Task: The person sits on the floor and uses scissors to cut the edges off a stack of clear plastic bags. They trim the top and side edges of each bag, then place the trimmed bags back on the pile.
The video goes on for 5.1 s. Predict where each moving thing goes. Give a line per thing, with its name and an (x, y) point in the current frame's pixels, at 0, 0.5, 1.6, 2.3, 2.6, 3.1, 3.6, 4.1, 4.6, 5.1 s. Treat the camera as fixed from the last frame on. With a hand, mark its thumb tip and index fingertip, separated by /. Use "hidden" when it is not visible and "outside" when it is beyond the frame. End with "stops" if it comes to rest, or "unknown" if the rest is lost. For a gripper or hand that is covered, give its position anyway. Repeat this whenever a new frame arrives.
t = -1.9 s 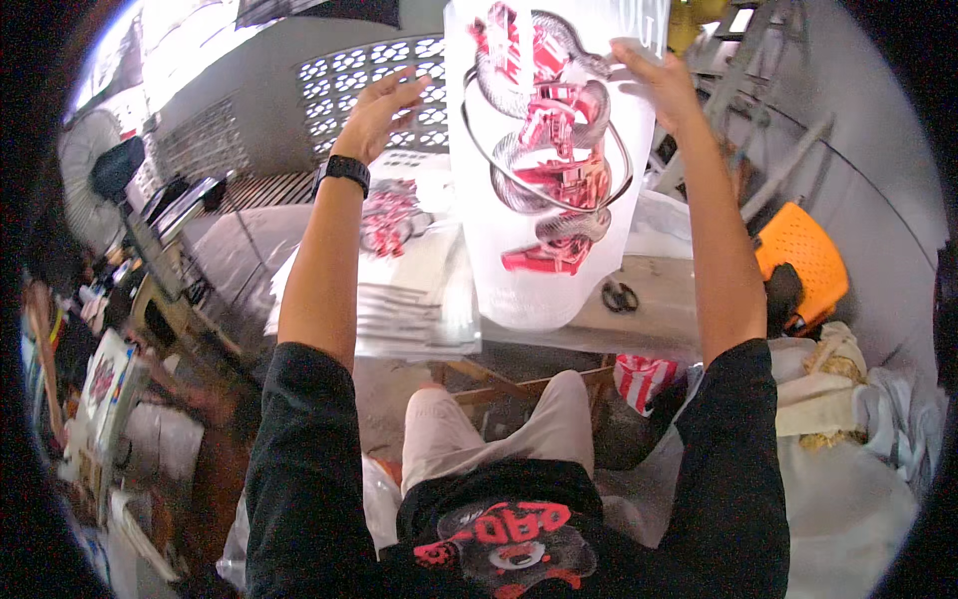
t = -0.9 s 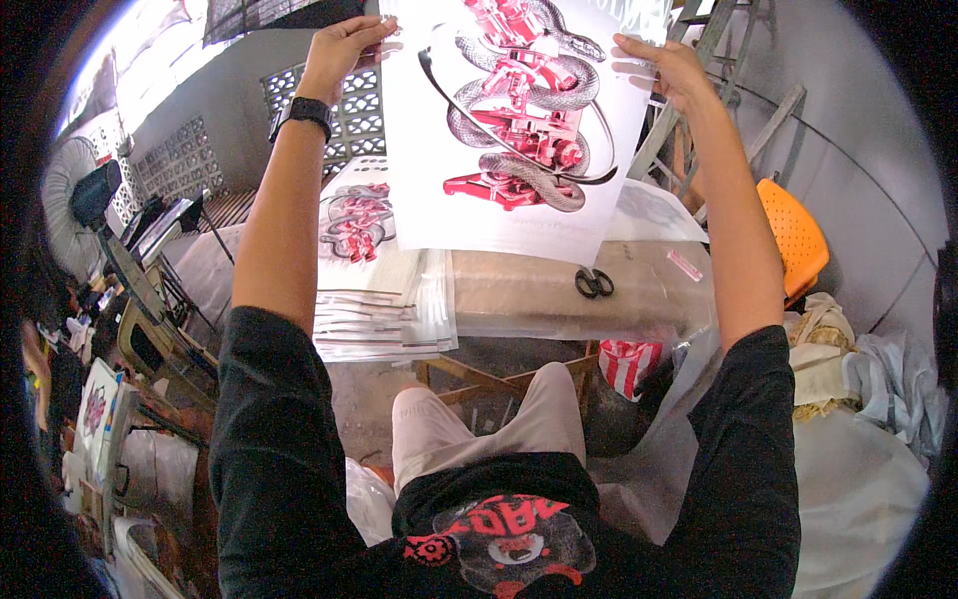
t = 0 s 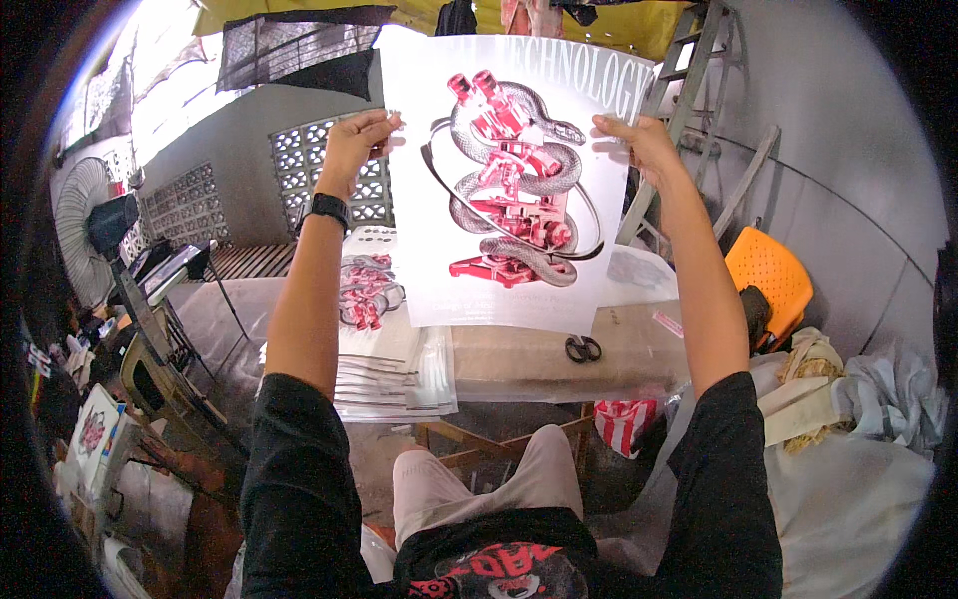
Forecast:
translucent sheet with red snake and microscope print: (512, 183) (477, 239) (579, 284) (601, 278) stops
black-handled scissors: (579, 344) (579, 344) (579, 344) (579, 344) (579, 344) (579, 344) (571, 332) (586, 338) (615, 347) (610, 401)
left hand: (393, 120)/(396, 118) (412, 137)/(407, 125) (513, 284)/(508, 288) (538, 275)/(528, 261) (539, 278)/(534, 271) (549, 240)/(539, 235) (389, 345)/(379, 313) (393, 348)/(387, 325) (373, 317)/(366, 328) (374, 334)/(373, 324)
right hand: (593, 118)/(594, 122) (523, 124)/(551, 145) (653, 257)/(650, 262) (684, 285)/(693, 289) (690, 290)/(696, 293) (702, 236)/(705, 235) (567, 359)/(576, 348) (589, 356)/(588, 334) (612, 364)/(619, 346) (603, 420)/(612, 397)

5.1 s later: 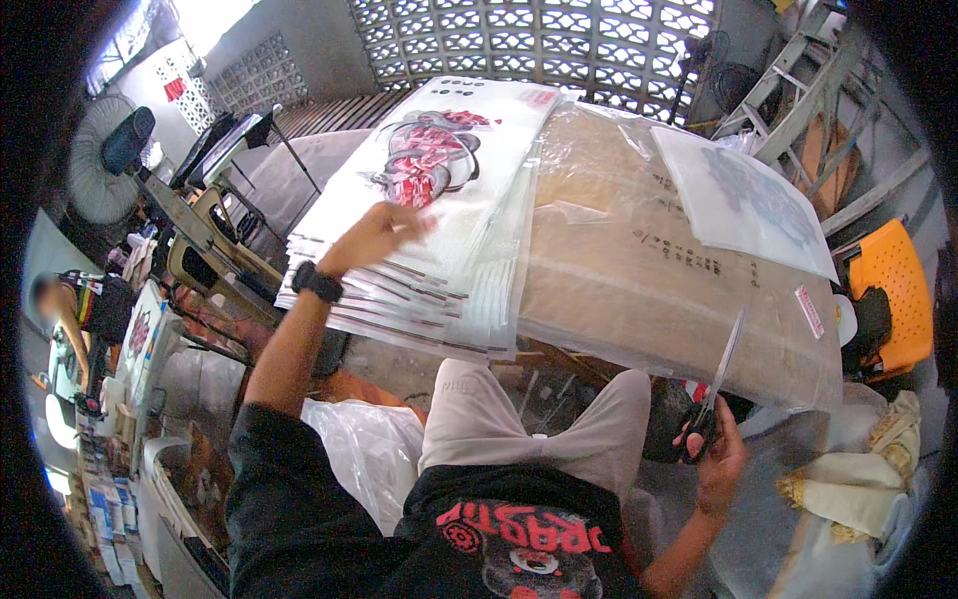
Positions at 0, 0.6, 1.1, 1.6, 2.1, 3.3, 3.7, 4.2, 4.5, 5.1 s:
black-handled scissors: (709, 401) (692, 433) (756, 434) (686, 393) (581, 421) (565, 420) (568, 423) (570, 422) (574, 403) (576, 389)
translucent sheet with red snake and microscope print: (434, 165) (444, 98) (479, 75) (456, 200) (496, 189) hidden (502, 241) stops
left hand: (416, 230)/(421, 211) (579, 127)/(603, 114) outside (312, 171)/(302, 159) (506, 230)/(498, 194) unknown
right hand: (692, 430)/(713, 392) (673, 468)/(681, 424) (733, 457)/(749, 423) (667, 424)/(676, 399) (563, 454)/(562, 422) (546, 425)/(550, 411) (547, 427)/(551, 416) (544, 430)/(554, 417) (544, 415)/(558, 400) (552, 397)/(583, 364)

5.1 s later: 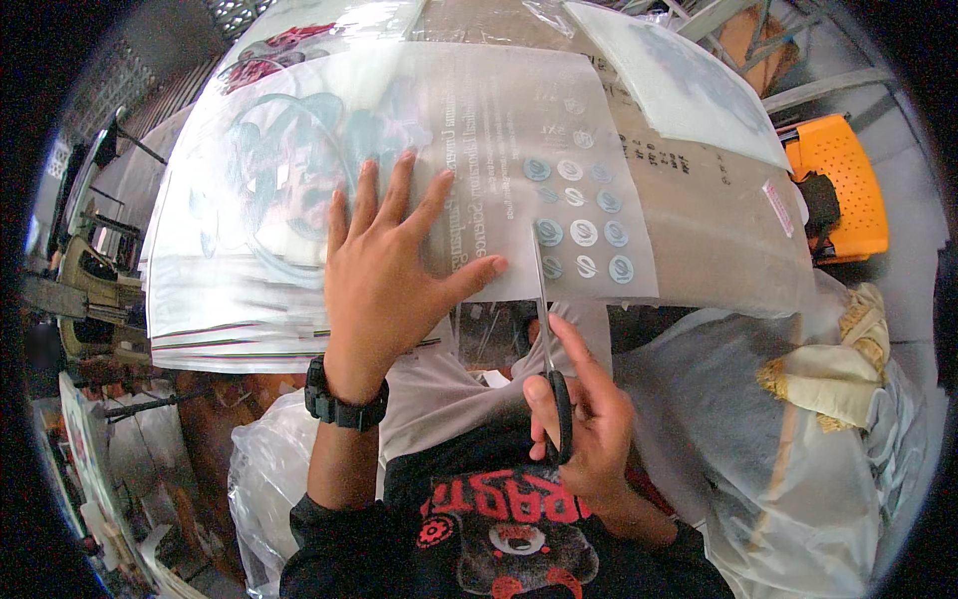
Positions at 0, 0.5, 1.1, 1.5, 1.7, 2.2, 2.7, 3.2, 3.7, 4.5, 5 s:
black-handled scissors: (549, 356) (548, 320) (547, 284) (545, 266) (544, 255) (542, 246) (541, 233) (536, 205) (532, 182) (579, 321) (572, 319)
translucent sheet with red snake and microscope print: (392, 171) (378, 172) (371, 173) (367, 174) (368, 173) (363, 172) (360, 172) (371, 168) (362, 167) (402, 232) (398, 232)
right hand: (526, 384)/(550, 320) (524, 351)/(550, 288) (527, 309)/(543, 261) (527, 285)/(541, 249) (527, 273)/(542, 240) (524, 255)/(538, 228) (527, 243)/(542, 219) (518, 217)/(530, 197) (517, 187)/(531, 176) (563, 350)/(580, 296) (555, 348)/(573, 291)

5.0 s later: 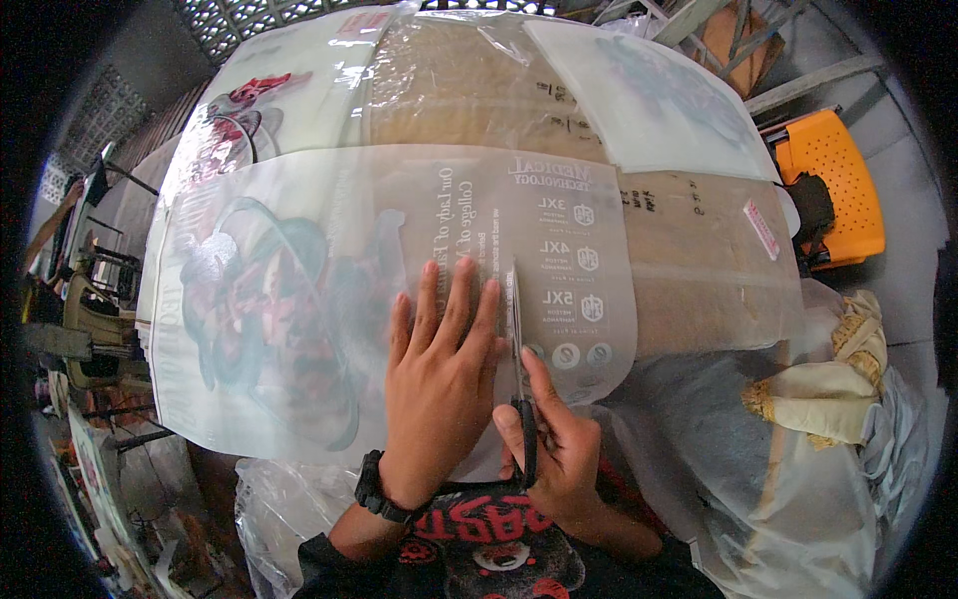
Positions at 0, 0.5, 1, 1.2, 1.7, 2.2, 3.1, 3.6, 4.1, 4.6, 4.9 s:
black-handled scissors: (521, 382) (523, 350) (522, 315) (525, 297) (516, 273) (513, 254) (693, 248) (570, 417) (551, 402) (553, 447) (551, 468)
translucent sheet with red snake and microscope print: (352, 307) (354, 302) (346, 305) (344, 303) (335, 304) (336, 299) (334, 184) (326, 217) (283, 238) (358, 216) (378, 219)
clear film strip with round logos and size labels: hidden hidden hidden hidden hidden hidden (692, 263) (708, 275) stops
left hand: (494, 345)/(488, 288) (495, 353)/(490, 291) (496, 353)/(491, 291) (496, 352)/(491, 294) (491, 352)/(490, 294) (488, 352)/(489, 291) (419, 298)/(408, 252) (401, 365)/(398, 297) (336, 257)/(303, 193) (468, 305)/(451, 236) (484, 328)/(460, 253)
right hand: (502, 412)/(524, 352) (502, 380)/(526, 323) (502, 342)/(520, 294) (504, 323)/(520, 280) (494, 290)/(513, 259) (490, 266)/(511, 236) (702, 284)/(712, 237) (551, 462)/(552, 420) (531, 446)/(536, 410) (554, 486)/(524, 448) (534, 496)/(529, 474)

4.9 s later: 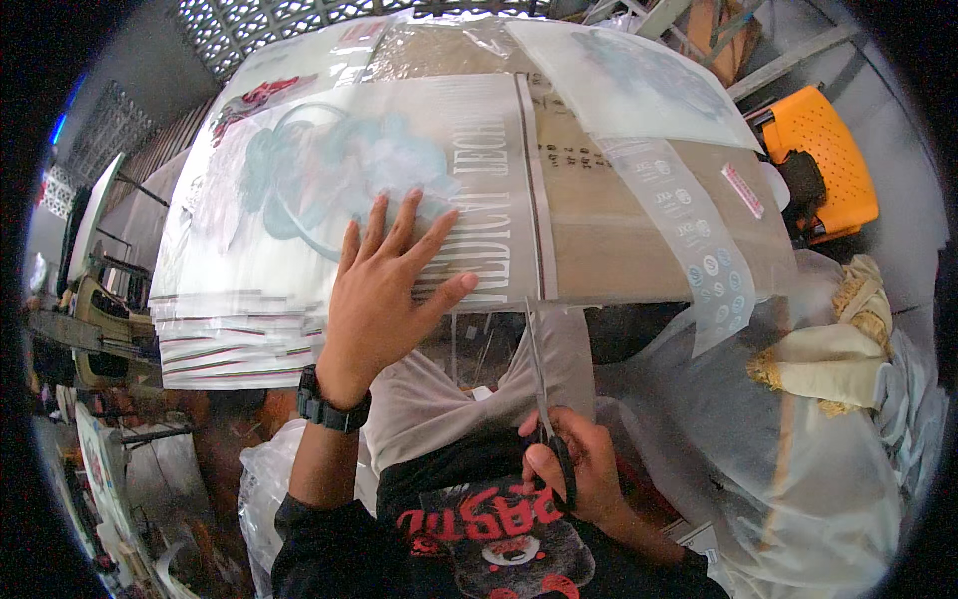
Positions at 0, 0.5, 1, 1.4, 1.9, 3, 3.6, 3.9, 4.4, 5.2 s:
black-handled scissors: (545, 419) (528, 426) (528, 392) (530, 396) (530, 392) (528, 351) (518, 333) (525, 325) (530, 305) (523, 255)
translucent sheet with red snake and microscope print: (374, 183) (373, 189) (369, 188) (372, 191) (379, 193) (370, 199) (377, 188) (370, 190) (352, 191) (346, 181)
left hand: (471, 278)/(448, 213) (471, 279)/(450, 213) (470, 279)/(451, 213) (475, 282)/(450, 215) (481, 292)/(447, 213) (485, 304)/(450, 215) stops
right hand: (527, 445)/(525, 431) (507, 455)/(512, 436) (504, 413)/(504, 403) (503, 416)/(508, 408) (499, 419)/(535, 356) (496, 378)/(537, 319) (484, 357)/(526, 302) (495, 350)/(532, 296) (500, 324)/(536, 278) (503, 262)/(527, 241)

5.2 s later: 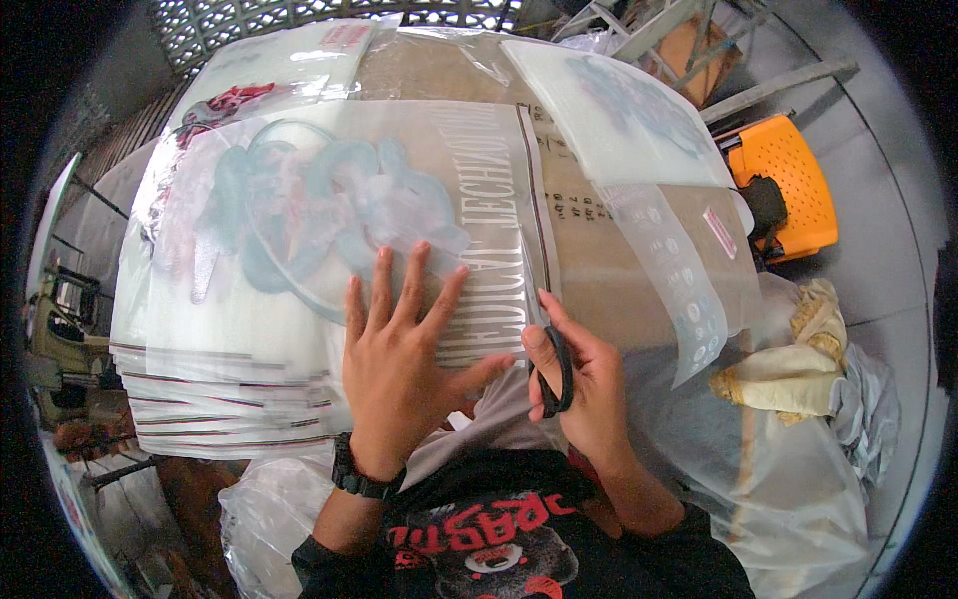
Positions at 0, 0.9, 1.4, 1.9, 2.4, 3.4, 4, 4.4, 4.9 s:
black-handled scissors: (539, 317) (539, 278) (535, 256) (533, 238) (531, 214) (542, 266) (609, 367) (553, 451) (532, 434)
translucent sheet with red snake and microscope print: (344, 225) (341, 223) (342, 224) (340, 226) (342, 220) (328, 215) (328, 242) (337, 217) (338, 236)
left hand: (500, 355)/(460, 270) (501, 358)/(464, 272) (502, 361)/(464, 271) (505, 365)/(466, 272) (503, 362)/(464, 276) (496, 357)/(460, 279) (379, 351)/(349, 305) (414, 314)/(380, 254) (476, 325)/(443, 260)
right hand: (527, 332)/(535, 297) (525, 286)/(534, 262) (522, 264)/(532, 243) (519, 236)/(531, 225) (513, 213)/(524, 204) (550, 279)/(559, 219) (591, 407)/(602, 358) (565, 494)/(527, 457) (530, 469)/(512, 446)

